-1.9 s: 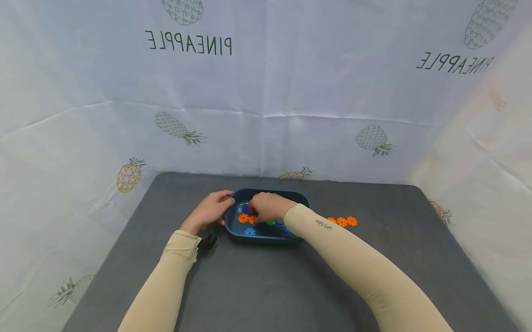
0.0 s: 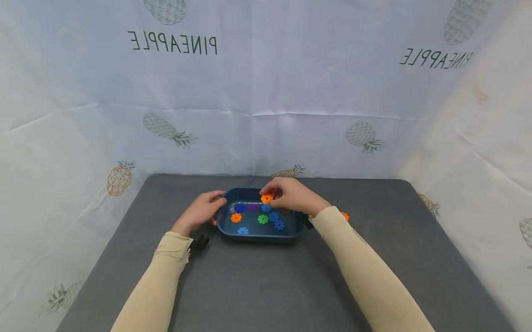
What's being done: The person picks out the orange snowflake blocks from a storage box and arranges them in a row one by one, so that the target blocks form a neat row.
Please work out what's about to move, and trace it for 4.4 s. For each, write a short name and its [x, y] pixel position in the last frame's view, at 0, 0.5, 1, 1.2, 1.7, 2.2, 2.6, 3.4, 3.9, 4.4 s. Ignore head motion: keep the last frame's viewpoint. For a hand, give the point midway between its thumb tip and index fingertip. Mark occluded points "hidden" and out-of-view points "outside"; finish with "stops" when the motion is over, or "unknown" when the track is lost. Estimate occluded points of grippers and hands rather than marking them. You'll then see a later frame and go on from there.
orange snowflake block: [267, 198] [314, 200] [344, 206] [349, 207] [355, 213] [355, 214] [354, 214] hidden hidden [353, 217]
right hand: [264, 201] [313, 203] [343, 208] [348, 210] [354, 215] [355, 216] [354, 216] [338, 205] [290, 190] [252, 206]

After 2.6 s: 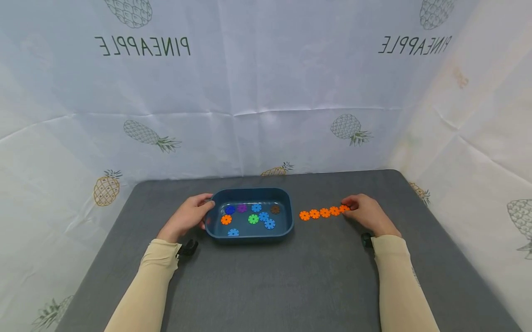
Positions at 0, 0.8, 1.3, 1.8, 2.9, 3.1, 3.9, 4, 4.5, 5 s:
orange snowflake block: [226, 219] [226, 219] [226, 219] [226, 219] [225, 219] [225, 219] [225, 216] [225, 214] [232, 206] [261, 196]
right hand: [344, 210] [326, 201] [276, 189] [239, 207] [219, 225] [221, 225] [221, 222] [220, 221] [227, 212] [259, 200]

